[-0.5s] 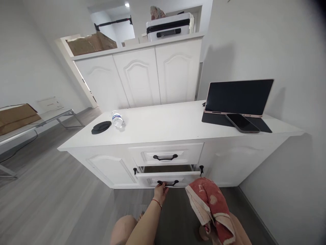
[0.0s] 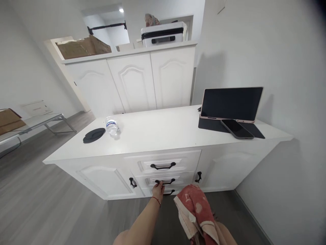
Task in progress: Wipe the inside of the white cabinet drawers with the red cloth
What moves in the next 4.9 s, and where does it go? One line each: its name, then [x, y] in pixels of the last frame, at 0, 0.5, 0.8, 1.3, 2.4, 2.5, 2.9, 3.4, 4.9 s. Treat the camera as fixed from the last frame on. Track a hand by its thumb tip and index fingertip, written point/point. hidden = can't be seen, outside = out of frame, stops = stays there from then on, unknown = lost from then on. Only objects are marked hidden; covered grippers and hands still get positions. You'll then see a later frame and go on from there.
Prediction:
red patterned cloth: hidden [185, 216] [172, 234] outside hidden hidden outside [107, 188] hidden
white drawer with black handle: [163, 163] [163, 163] [163, 163] [163, 163] [165, 175] [165, 179] [168, 200] [170, 221] [171, 219]
left hand: [163, 180]/[161, 183] [172, 225]/[172, 208] [167, 236]/[164, 215] outside/[155, 243] unknown

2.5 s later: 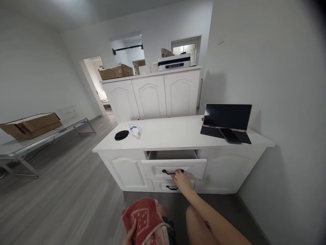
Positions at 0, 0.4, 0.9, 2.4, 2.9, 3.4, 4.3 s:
red patterned cloth: hidden [129, 209] [141, 163] hidden hidden [184, 157] [172, 178]
white drawer with black handle: [173, 169] [175, 183] [176, 195] [177, 197] [173, 197] [176, 195] [176, 196]
right hand: [173, 175]/[174, 173] [175, 189]/[175, 188] [176, 203]/[176, 200] [175, 207]/[174, 204] [177, 208]/[175, 205] [178, 203]/[178, 203] [177, 205]/[176, 200]

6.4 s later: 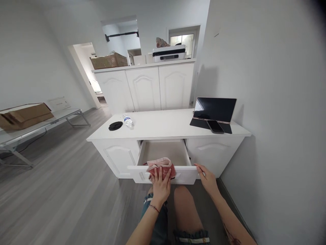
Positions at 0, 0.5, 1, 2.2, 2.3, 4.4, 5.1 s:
red patterned cloth: [161, 169] [185, 174] [180, 182] [151, 170] [158, 171] hidden [137, 204]
white drawer with black handle: [162, 175] [162, 175] [163, 175] [165, 176] [165, 175] [163, 165] [163, 148]
left hand: [167, 180]/[169, 169] [186, 186]/[195, 179] [179, 192]/[187, 185] [152, 183]/[158, 173] [159, 183]/[165, 173] unknown
right hand: [198, 167]/[194, 164] [199, 165]/[195, 167] [198, 166]/[195, 168] [197, 166]/[196, 168] [197, 166]/[196, 168] [163, 171]/[160, 170] [163, 152]/[162, 151]

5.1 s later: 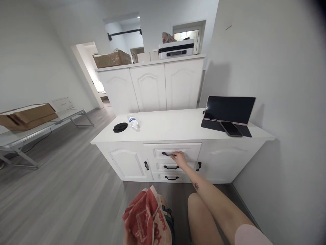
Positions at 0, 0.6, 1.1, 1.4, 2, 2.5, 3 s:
red patterned cloth: [147, 219] [158, 200] [164, 216] [167, 225] [149, 219] [138, 215] [160, 232]
white drawer with black handle: [171, 166] [171, 166] [171, 166] [171, 166] [171, 167] [171, 168] [173, 179]
left hand: [128, 221]/[142, 212] [153, 198]/[156, 192] [154, 205]/[158, 202] [148, 214]/[157, 208] unknown
right hand: [172, 156]/[170, 155] [171, 192]/[170, 173] [182, 196]/[178, 197] [179, 195]/[173, 196] [177, 174]/[174, 168] [177, 177]/[172, 170] [177, 187]/[173, 182]

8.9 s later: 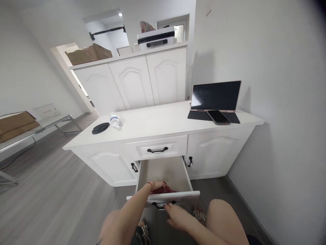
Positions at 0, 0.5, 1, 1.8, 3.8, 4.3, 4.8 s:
red patterned cloth: hidden [126, 203] [154, 202] [190, 201] [162, 203] [144, 205] [127, 206]
right hand: [170, 222]/[164, 207] [188, 188]/[186, 186] [192, 191]/[192, 196] [193, 189]/[193, 195] [188, 181]/[193, 194] unknown

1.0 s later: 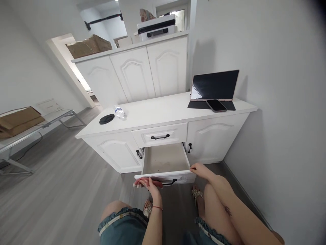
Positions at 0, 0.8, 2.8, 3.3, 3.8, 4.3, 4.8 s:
red patterned cloth: [158, 177] [189, 177] [165, 179] [150, 181] [135, 182] [136, 177] [136, 176]
white drawer with black handle: [166, 178] [165, 178] [166, 177] [165, 177] [165, 178] [165, 170] [164, 158]
right hand: [191, 169]/[191, 173] [191, 168]/[191, 173] [188, 162]/[192, 172] unknown

